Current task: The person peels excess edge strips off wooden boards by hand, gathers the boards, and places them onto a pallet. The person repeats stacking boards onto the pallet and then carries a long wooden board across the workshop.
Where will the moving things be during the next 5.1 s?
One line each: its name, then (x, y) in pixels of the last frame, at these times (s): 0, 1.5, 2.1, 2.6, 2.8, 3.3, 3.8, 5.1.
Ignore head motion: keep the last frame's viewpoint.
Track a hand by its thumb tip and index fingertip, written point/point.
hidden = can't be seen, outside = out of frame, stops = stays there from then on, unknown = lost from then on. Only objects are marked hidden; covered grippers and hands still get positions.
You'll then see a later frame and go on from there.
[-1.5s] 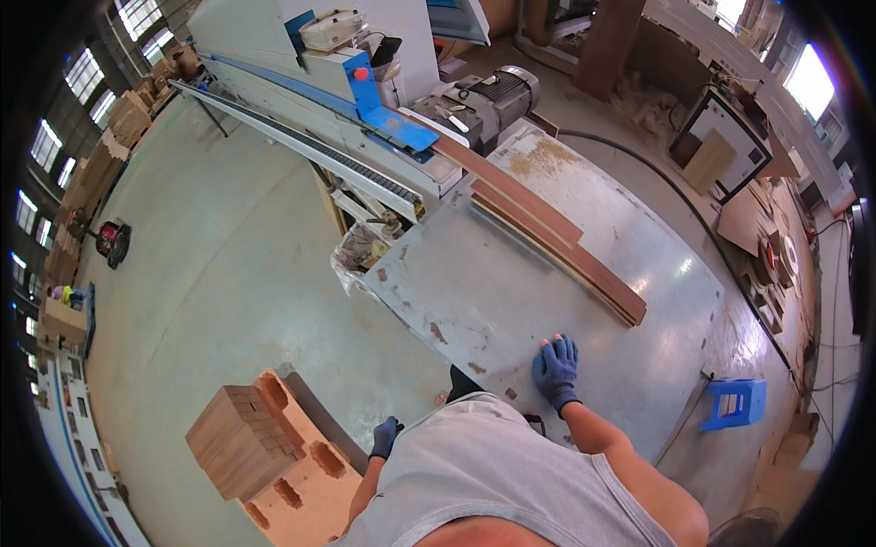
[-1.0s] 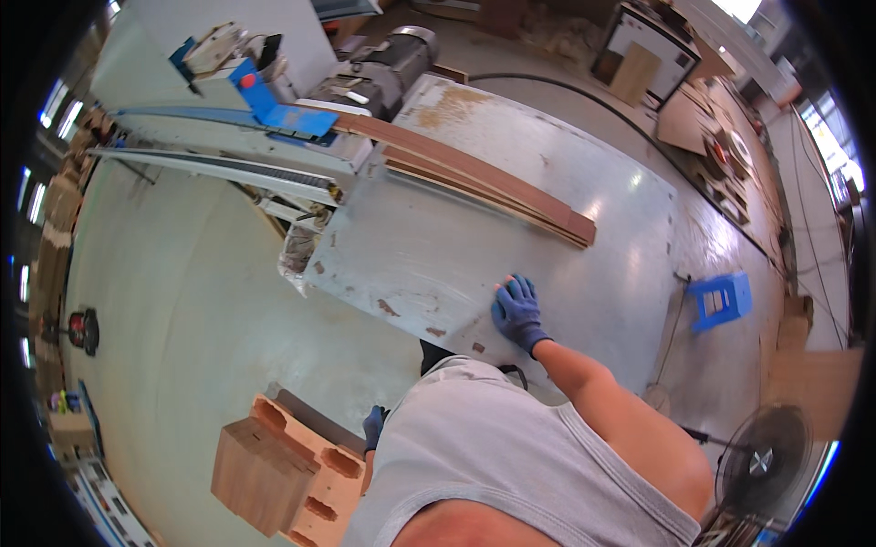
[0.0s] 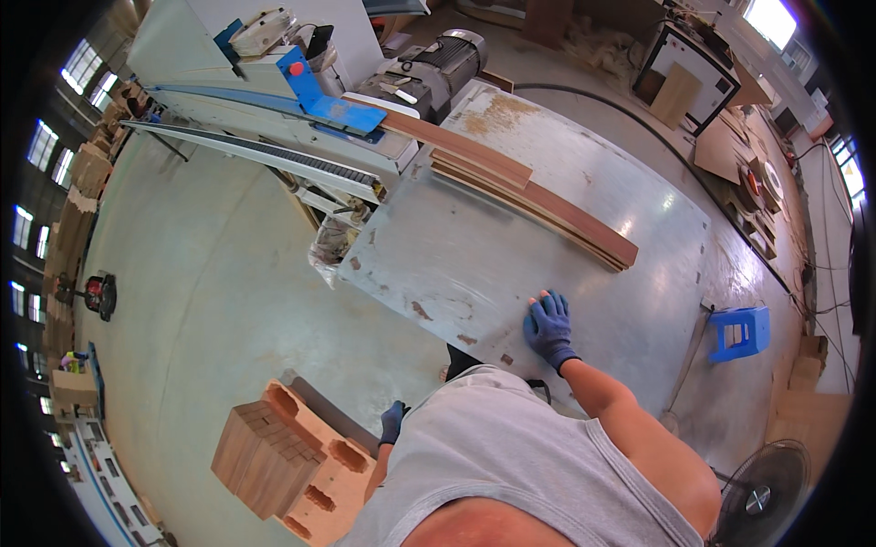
left hand: (400, 399)/(407, 402) (412, 410)/(406, 411) stops

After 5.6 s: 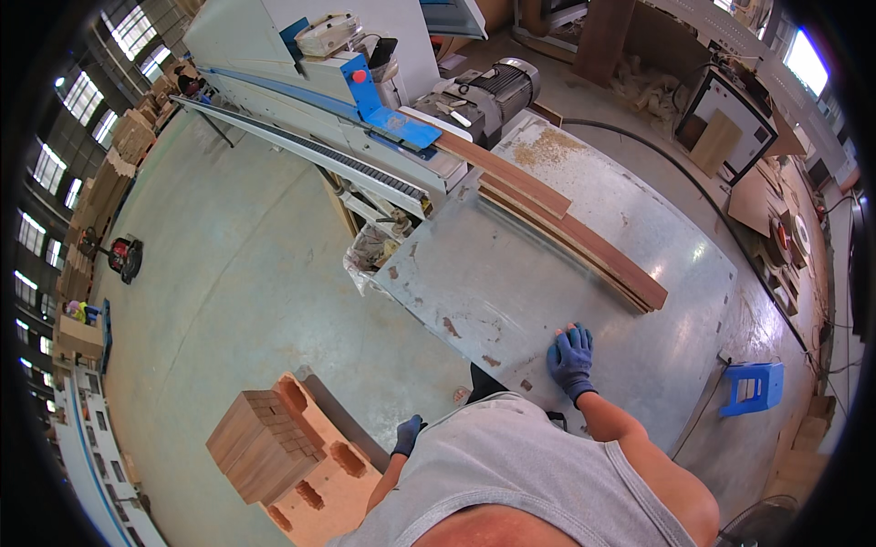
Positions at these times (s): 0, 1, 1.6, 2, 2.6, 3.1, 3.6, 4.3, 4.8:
long narrow wooden board: hidden hidden hidden hidden hidden (496, 167) (545, 219) (536, 283) (537, 283)
thin brown edge strip: hidden hidden hidden hidden hidden hidden hidden (556, 286) (571, 295)
left hand: (422, 418)/(421, 422) (422, 422)/(422, 425) (419, 416)/(419, 420) (411, 401)/(415, 406) (419, 403)/(421, 407) (421, 398)/(422, 404) (409, 384)/(408, 383) (504, 265)/(523, 264) (524, 283)/(539, 279)
right hand: (557, 348)/(560, 334) (556, 348)/(559, 335) (555, 348)/(558, 335) (599, 294)/(615, 270) (591, 262)/(600, 236) (532, 211)/(538, 185) (616, 301)/(629, 268) (634, 360)/(642, 336) (578, 310)/(578, 305)

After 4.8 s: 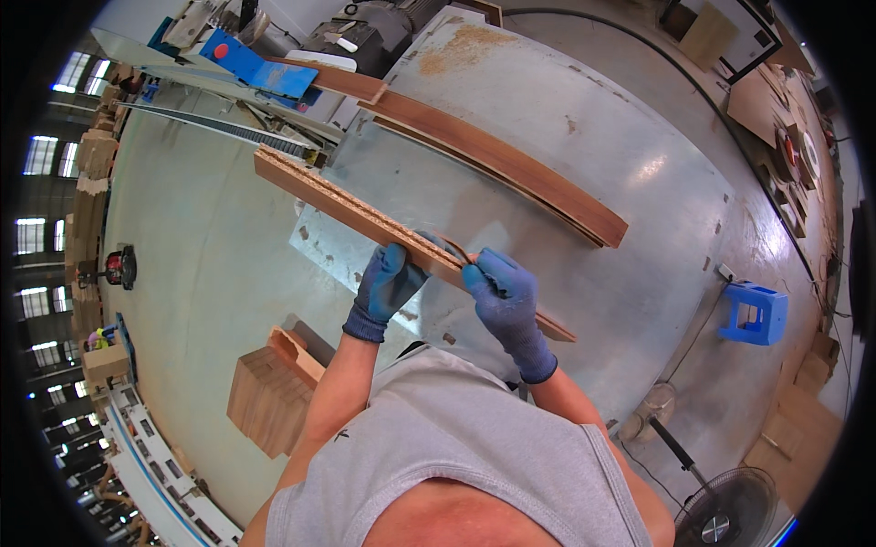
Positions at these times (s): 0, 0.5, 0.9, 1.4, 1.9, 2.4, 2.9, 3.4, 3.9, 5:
long narrow wooden board: (411, 243) (378, 197) (379, 201) (316, 216) (389, 251) (396, 255) (417, 254) (414, 256) (399, 234) (436, 247)
thin brown edge strip: (460, 253) (449, 256) (429, 254) (424, 267) (428, 206) (445, 234) (510, 248) (786, 358) (226, 178) hidden
left hand: (391, 248)/(422, 233) (361, 208)/(409, 209) (345, 189)/(380, 195) (242, 193)/(285, 173) (329, 245)/(361, 228) (423, 274)/(417, 252) (452, 275)/(449, 266) (444, 270)/(442, 263) (461, 252)/(459, 245) (439, 249)/(457, 230)
right hand: (468, 273)/(471, 264) (444, 269)/(444, 270) (417, 283)/(424, 277) (411, 297)/(411, 297) (428, 235)/(424, 243) (445, 263)/(445, 266) (509, 271)/(510, 261) unknown

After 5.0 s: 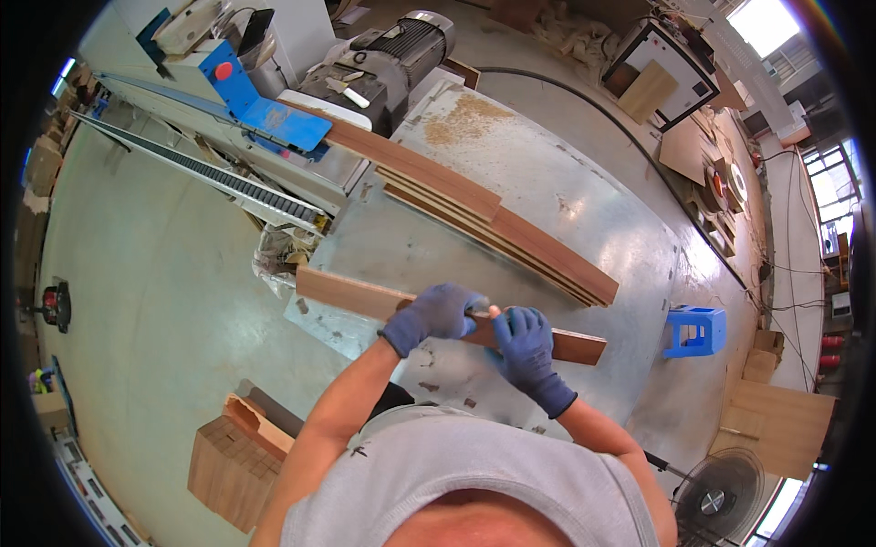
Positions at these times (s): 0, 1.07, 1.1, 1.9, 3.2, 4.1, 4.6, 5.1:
long narrow wooden board: (452, 319) (564, 201) stops
stack of narrow wooden boards: (504, 238) (504, 238) (504, 238) (504, 238) (470, 384) (468, 389) (468, 361) (467, 360)
right hand: (494, 348)/(496, 310) (444, 203)/(449, 171) (438, 204)/(444, 171) (544, 262)/(538, 225) (520, 400)/(493, 362) (521, 405)/(484, 360) (486, 399)/(488, 360) (490, 402)/(495, 357)

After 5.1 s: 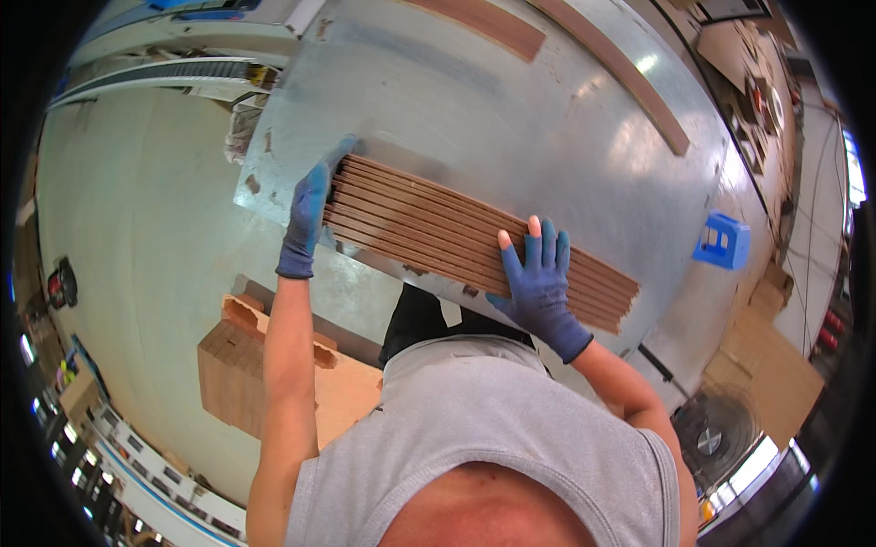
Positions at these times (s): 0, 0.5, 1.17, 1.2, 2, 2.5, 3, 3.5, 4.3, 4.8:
stack of narrow wooden boards: (465, 238) (474, 248) (522, 264) (522, 263) (481, 248) (468, 249) (389, 284) (298, 355) (287, 452) (285, 436)
left hand: (322, 164)/(350, 144) (328, 175)/(359, 149) (331, 189)/(350, 155) (334, 190)/(350, 155) (483, 227)/(476, 196) (478, 226)/(473, 197) (353, 302)/(365, 268) (298, 366)/(299, 333) (306, 453)/(298, 436) (294, 437)/(293, 425)
right hand: (497, 291)/(506, 233) (501, 292)/(511, 232) (484, 291)/(503, 232) (484, 290)/(503, 232) (501, 289)/(507, 233) (522, 285)/(526, 238) (444, 297)/(423, 260) (363, 347)/(318, 320) (299, 448)/(289, 429) (288, 437)/(286, 421)

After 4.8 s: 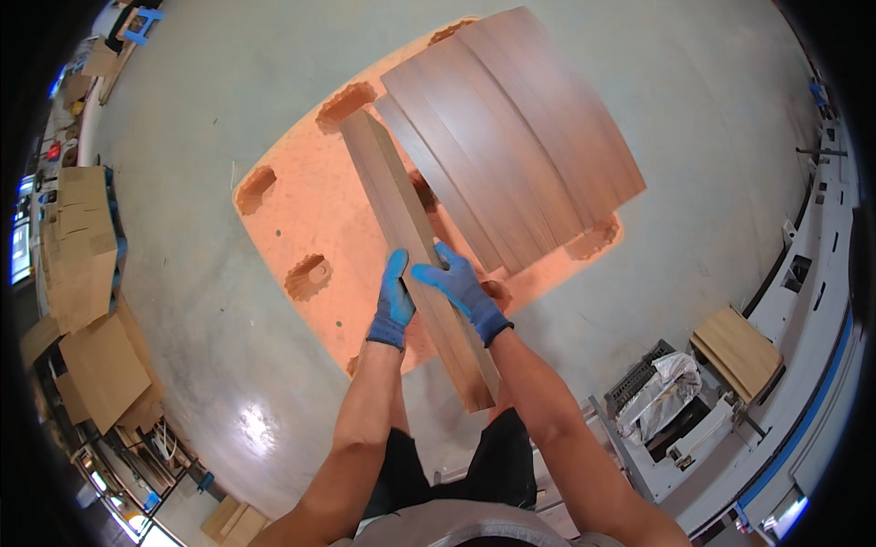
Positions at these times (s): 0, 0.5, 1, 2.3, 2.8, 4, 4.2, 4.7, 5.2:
stack of narrow wooden boards: (422, 260) (407, 195) (410, 186) (425, 179) (442, 193) hidden hidden hidden hidden
left hand: (397, 250)/(412, 241) (395, 192)/(406, 191) (401, 184)/(409, 183) (434, 180)/(427, 177) (421, 202)/(423, 202) (505, 425)/(500, 424) (496, 456)/(491, 455) (603, 486)/(600, 477) (622, 520)/(642, 512)
right hand: (416, 267)/(430, 238) (407, 199)/(421, 186) (414, 192)/(427, 182) (461, 258)/(473, 244) (516, 326)/(519, 318) (553, 516)/(554, 509) (560, 537)/(563, 531) outside outside

